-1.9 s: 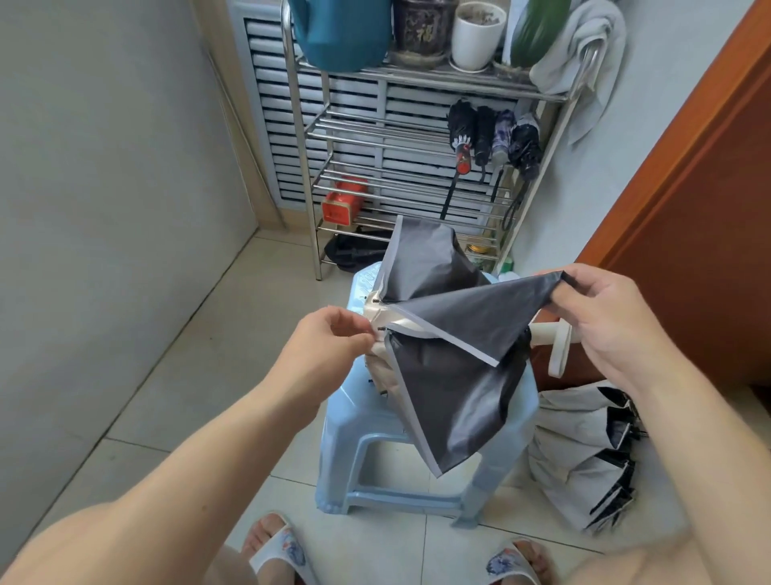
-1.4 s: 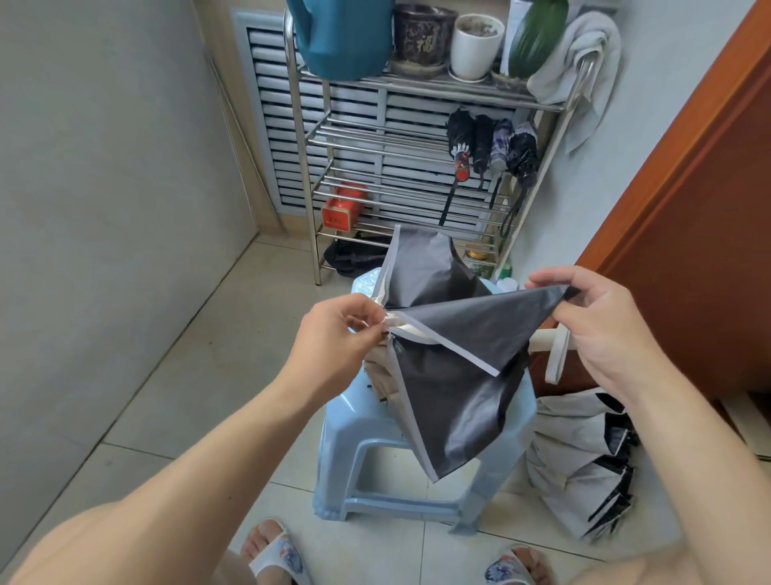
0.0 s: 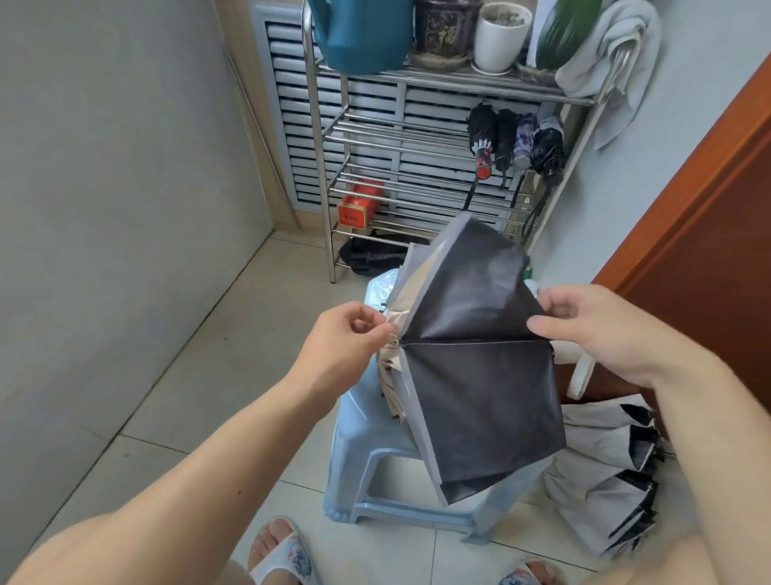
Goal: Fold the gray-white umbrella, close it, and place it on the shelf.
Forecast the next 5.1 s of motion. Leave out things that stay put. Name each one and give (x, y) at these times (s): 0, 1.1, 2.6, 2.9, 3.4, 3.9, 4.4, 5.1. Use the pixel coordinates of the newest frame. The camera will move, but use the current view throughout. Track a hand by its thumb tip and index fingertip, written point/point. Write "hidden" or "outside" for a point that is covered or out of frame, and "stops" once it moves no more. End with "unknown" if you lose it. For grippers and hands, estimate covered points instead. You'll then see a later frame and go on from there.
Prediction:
gray-white folding umbrella: (470, 344) (484, 348) (495, 350) (493, 349) (495, 354) (494, 354) (497, 356) (485, 357)
left hand: (394, 324)/(387, 333) (471, 267)/(435, 208) (447, 293)/(458, 265) (436, 280)/(452, 250) (441, 288)/(455, 260) (441, 291)/(453, 253) (447, 304)/(455, 256) (456, 450)/(476, 460)
right hand: (526, 325)/(529, 331) (534, 295)/(534, 257) (560, 289)/(571, 253) (579, 279)/(593, 254) (566, 296)/(571, 256) (583, 288)/(589, 257) (567, 296)/(576, 290) (562, 370)/(585, 369)

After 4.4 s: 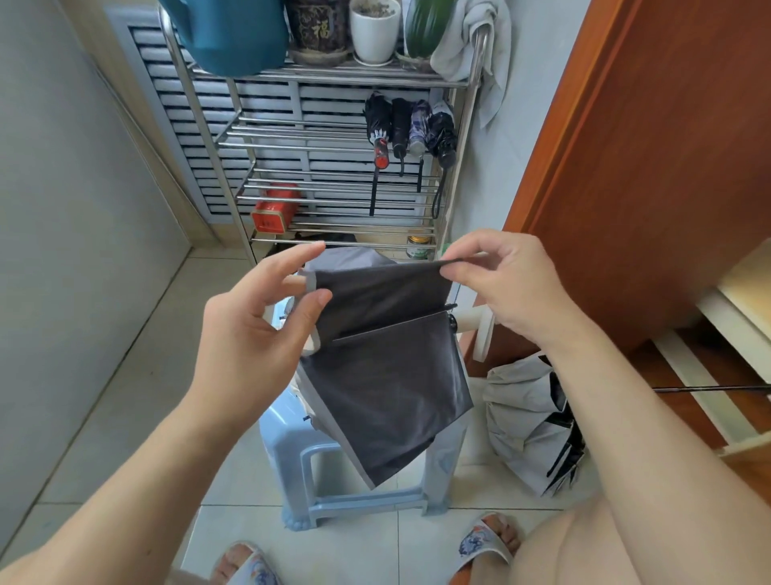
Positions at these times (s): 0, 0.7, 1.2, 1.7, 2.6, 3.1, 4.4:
left hand: (319, 294)/(315, 247) (357, 432)/(373, 437) (340, 465)/(352, 476) (346, 448)/(348, 445) (304, 384)/(302, 396) (287, 374)/(298, 366) (285, 368)/(287, 368)
right hand: (441, 268)/(443, 261) (449, 337)/(470, 332) (456, 358)/(465, 347) (456, 373)/(471, 406) (411, 293)/(415, 275) (413, 301)/(418, 281) (417, 303)/(421, 283)

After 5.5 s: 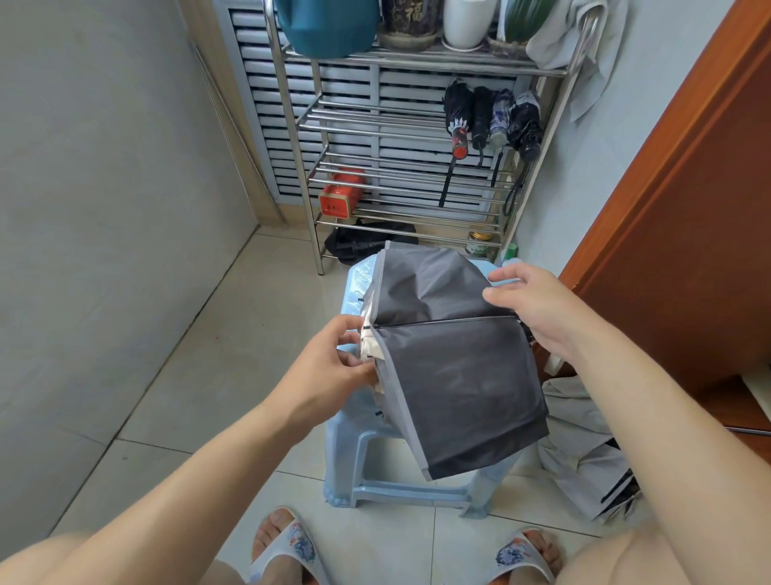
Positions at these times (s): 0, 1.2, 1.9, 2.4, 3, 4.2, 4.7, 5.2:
left hand: (376, 365)/(378, 329) (363, 329)/(368, 304) (354, 302)/(353, 310) (411, 325)/(407, 219) (401, 311)/(430, 264) (412, 311)/(419, 282) (321, 322)/(333, 320) (349, 343)/(343, 330)
right hand: (481, 293)/(484, 281) (530, 267)/(512, 247) (540, 290)/(531, 248) (525, 302)/(531, 253) (529, 291)/(537, 250) (527, 311)/(526, 287) (511, 400)/(518, 408) (472, 419)/(484, 423)

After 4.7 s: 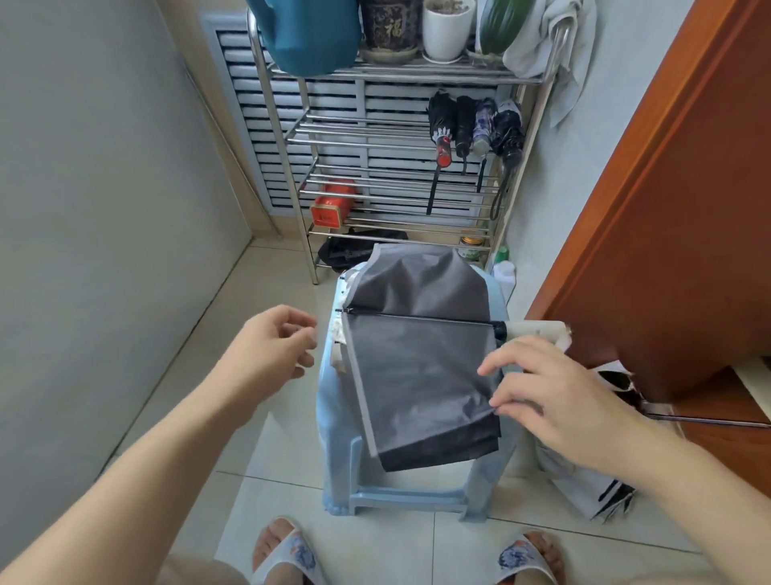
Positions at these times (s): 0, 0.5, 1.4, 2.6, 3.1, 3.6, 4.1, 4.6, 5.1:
left hand: (307, 330)/(318, 328) (335, 350)/(329, 337) (339, 354)/(344, 320) (337, 323)/(339, 325) (332, 303)/(329, 326) (364, 301)/(357, 300) (371, 310)/(369, 256) (351, 306)/(363, 262) (358, 304)/(367, 279)
right hand: (492, 399)/(499, 406) (456, 419)/(468, 422) (484, 340)/(475, 289) (494, 305)/(494, 272) (503, 295)/(492, 260) (503, 298)/(496, 254) (503, 281)/(496, 267) (480, 321)/(482, 237) (488, 302)/(493, 256)

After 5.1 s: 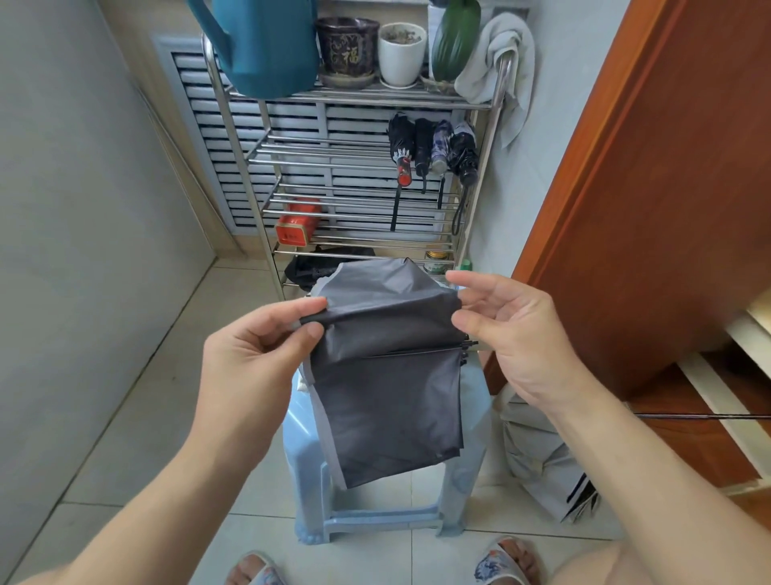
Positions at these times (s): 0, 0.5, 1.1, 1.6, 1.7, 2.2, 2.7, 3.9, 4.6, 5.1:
left hand: (319, 327)/(326, 303) (319, 319)/(329, 301) (325, 356)/(324, 352) (279, 373)/(286, 378) (290, 369)/(296, 379) (317, 368)/(315, 403) (328, 392)/(317, 424) (342, 461)/(322, 485) (336, 477)/(320, 482) (332, 476)/(319, 482)
right hand: (447, 319)/(447, 276) (463, 302)/(471, 272) (448, 337)/(449, 338) (448, 444)/(451, 443) (448, 443)/(450, 445) (479, 400)/(480, 407) (457, 403)/(448, 387) (454, 447)/(461, 440) (460, 440)/(459, 430) (454, 431)/(447, 419)

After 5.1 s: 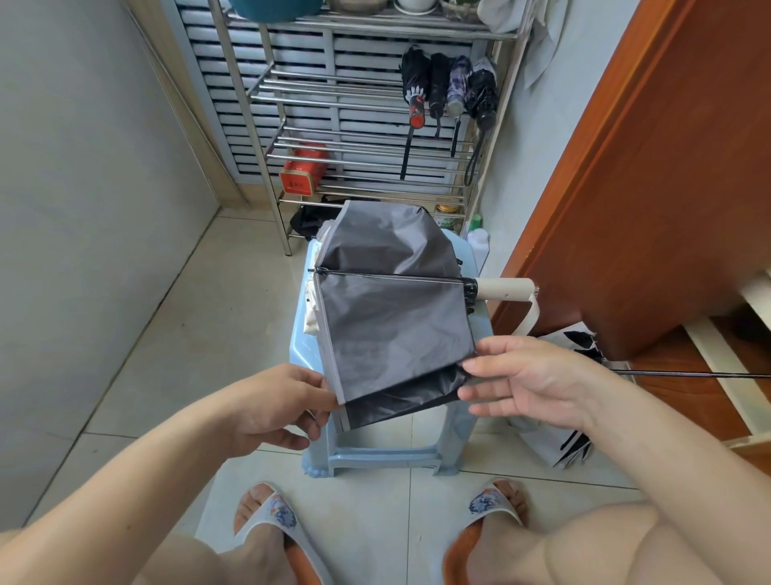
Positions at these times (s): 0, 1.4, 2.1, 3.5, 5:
left hand: (337, 411)/(324, 414) (369, 408)/(353, 444) (362, 424)/(357, 439) (363, 436)/(353, 451) (364, 444)/(351, 462)
right hand: (458, 372)/(452, 362) (465, 375)/(467, 359) (462, 395)/(463, 381) (464, 409)/(476, 412) (469, 419)/(470, 419)

